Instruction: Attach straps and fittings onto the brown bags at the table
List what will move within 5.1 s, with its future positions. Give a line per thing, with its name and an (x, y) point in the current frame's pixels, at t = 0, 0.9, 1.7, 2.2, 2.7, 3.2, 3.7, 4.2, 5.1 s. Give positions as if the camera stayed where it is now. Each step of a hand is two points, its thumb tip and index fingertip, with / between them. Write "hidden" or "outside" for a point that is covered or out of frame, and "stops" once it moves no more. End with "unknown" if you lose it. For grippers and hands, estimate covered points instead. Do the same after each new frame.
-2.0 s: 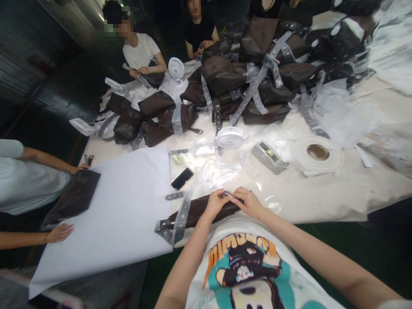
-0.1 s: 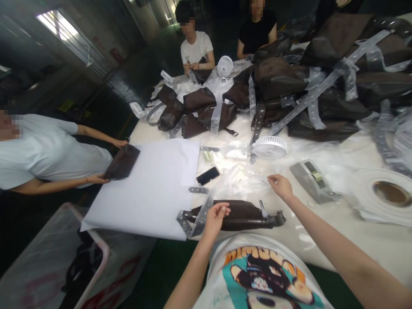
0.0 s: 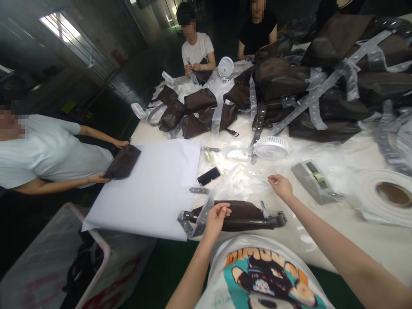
brown leather bag with strap: (237, 216) (237, 216) (237, 214) (236, 211) (218, 218) (233, 218) (242, 222) stops
small clear plastic sleeve: hidden (215, 157) (234, 191) (231, 200) (241, 204) (217, 198) (227, 207) (220, 199) (218, 200)
left hand: (227, 205)/(229, 205) (224, 157)/(221, 160) (233, 189)/(237, 193) (230, 200)/(232, 203) (245, 206)/(245, 201) (227, 202)/(228, 200) (235, 214)/(231, 203) (223, 199)/(225, 196) (234, 205)/(232, 210)
right hand: (269, 179)/(268, 179) (285, 213)/(283, 211) (278, 200)/(277, 203) (280, 208)/(277, 213) (289, 208)/(299, 193) (250, 249)/(251, 235) (264, 237)/(263, 219) (248, 213)/(251, 212) (250, 215)/(251, 212)

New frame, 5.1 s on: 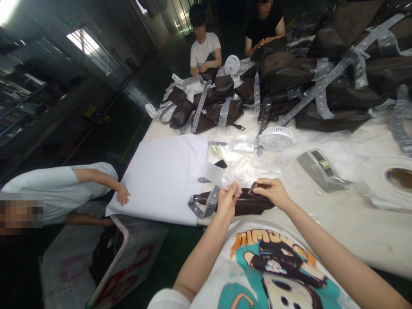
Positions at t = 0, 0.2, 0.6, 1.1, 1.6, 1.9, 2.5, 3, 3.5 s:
brown leather bag with strap: (243, 203) (243, 203) (244, 204) (245, 203) (239, 200) (235, 200) (233, 198) stops
small clear plastic sleeve: (223, 179) (224, 180) (229, 181) (237, 181) (245, 181) (249, 181) (255, 185) (243, 194) hidden
left hand: (238, 182)/(237, 188) (236, 181)/(235, 186) (241, 183)/(241, 187) (249, 186)/(247, 182) (252, 186)/(251, 186) (259, 188)/(257, 190) (276, 201)/(273, 199) (194, 196)/(189, 194) (203, 189)/(199, 190)
right hand: (252, 190)/(253, 189) (251, 188)/(252, 186) (247, 188)/(248, 181) (255, 186)/(249, 175) (263, 192)/(262, 193) (263, 188)/(266, 185) (271, 187)/(271, 185) (263, 199)/(260, 184) (247, 204)/(235, 190)

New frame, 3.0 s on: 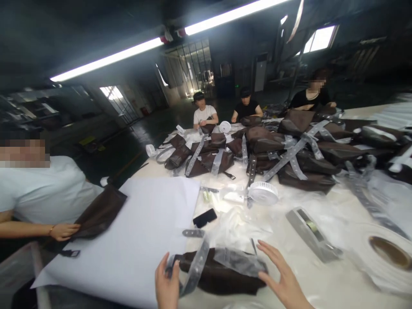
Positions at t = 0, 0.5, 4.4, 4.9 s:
brown leather bag with strap: (222, 271) (223, 268) hidden (284, 135)
brown leather bag with strap: hidden hidden (199, 278) (230, 281)
long clear plastic sleeve: hidden hidden (232, 182) (218, 172)
left hand: (180, 259)/(173, 255) (191, 250)/(187, 250) outside/(139, 297) (188, 300)/(187, 285)
right hand: (261, 271)/(256, 248) (243, 278)/(228, 253) (229, 149)/(221, 155) (238, 148)/(237, 154)

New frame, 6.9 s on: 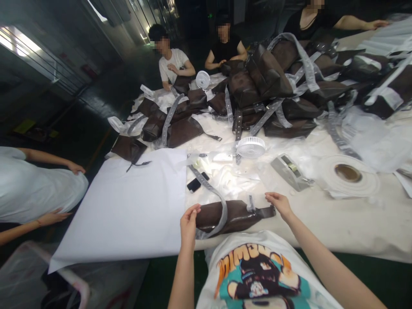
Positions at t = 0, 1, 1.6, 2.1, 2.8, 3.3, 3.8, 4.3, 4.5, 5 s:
left hand: (197, 209)/(198, 206) (209, 200)/(208, 198) (210, 204)/(210, 202) (209, 204)/(210, 201) (230, 192)/(233, 193) (247, 200)/(248, 197) (252, 201)/(249, 201) (256, 208)/(251, 208) (257, 209)/(251, 209) (255, 204)/(252, 208)
right hand: (267, 196)/(266, 195) (291, 193)/(289, 192) (304, 183)/(307, 181) (285, 203)/(287, 205) (272, 199)/(272, 200) (254, 199)/(255, 202) (254, 202)/(256, 205) (255, 202)/(256, 206) (254, 206)/(256, 207) (257, 203)/(256, 207)

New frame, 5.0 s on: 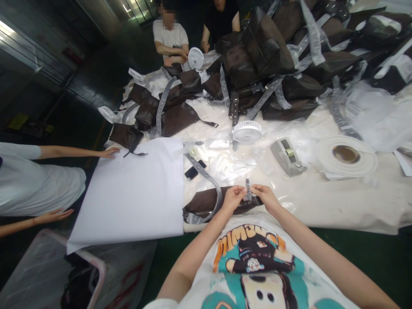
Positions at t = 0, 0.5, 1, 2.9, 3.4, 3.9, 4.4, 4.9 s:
brown leather bag with strap: (220, 201) (216, 202) (228, 209) (218, 211) (217, 198) (218, 200) (220, 199) (222, 200)
piece of clear tape: hidden hidden hidden hidden (304, 164) (297, 163) (278, 175) (255, 190)
left hand: (248, 189)/(246, 192) (247, 192)/(246, 192) (256, 197)/(251, 196) (254, 204)/(250, 201) (252, 191)/(248, 189) (253, 193)/(250, 192) (254, 192)/(251, 192) (257, 192)/(255, 192)
right hand: (250, 188)/(249, 191) (248, 190)/(246, 193) (251, 196)/(251, 191) (283, 180)/(279, 182) (306, 164)/(306, 166) (298, 162)/(298, 166) unknown

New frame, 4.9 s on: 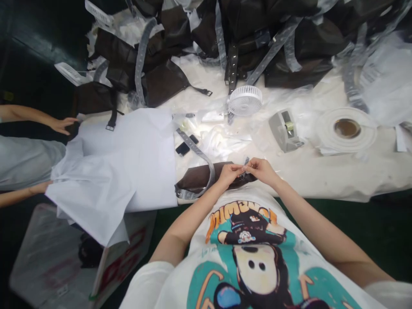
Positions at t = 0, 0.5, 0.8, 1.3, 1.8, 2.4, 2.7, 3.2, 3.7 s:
right hand: (243, 166)/(247, 170) (245, 166)/(252, 170) (244, 167)/(252, 172) (244, 168)/(249, 167) (249, 174)/(245, 159) (249, 175)/(248, 172) (246, 171)/(246, 171) (252, 157)/(252, 162) (240, 166)/(246, 169)

